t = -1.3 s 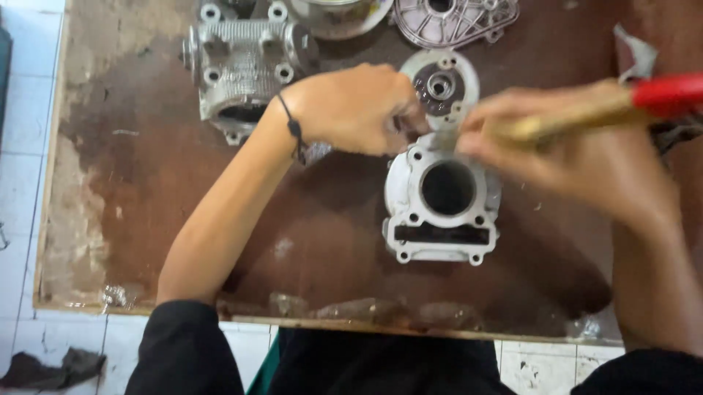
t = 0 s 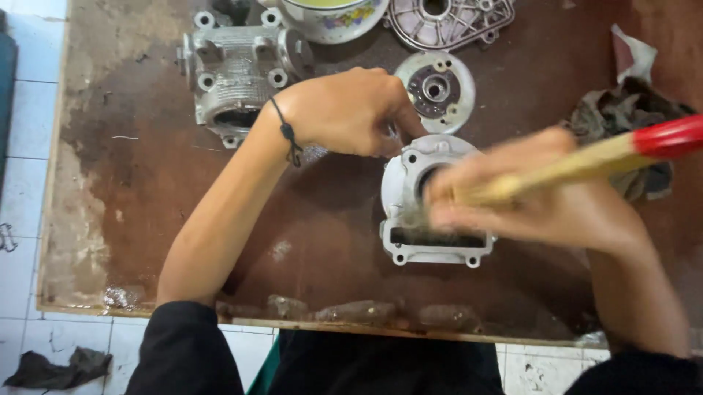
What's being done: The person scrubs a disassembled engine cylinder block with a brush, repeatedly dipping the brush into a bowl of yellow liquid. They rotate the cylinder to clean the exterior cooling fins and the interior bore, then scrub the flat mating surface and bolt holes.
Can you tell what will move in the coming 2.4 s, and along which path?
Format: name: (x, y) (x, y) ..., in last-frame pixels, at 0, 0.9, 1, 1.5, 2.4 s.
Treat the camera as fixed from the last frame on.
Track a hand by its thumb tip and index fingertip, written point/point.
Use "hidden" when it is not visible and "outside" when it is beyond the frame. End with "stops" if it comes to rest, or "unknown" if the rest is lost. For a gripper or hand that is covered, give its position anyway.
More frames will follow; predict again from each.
wooden brush with red handle tip: (566, 168) (496, 134) (558, 182) (493, 250) (503, 200)
right hand: (445, 198)/(434, 179) (429, 175)/(427, 163) (433, 186)/(432, 171) (408, 249)/(400, 234) (431, 198)/(431, 168)

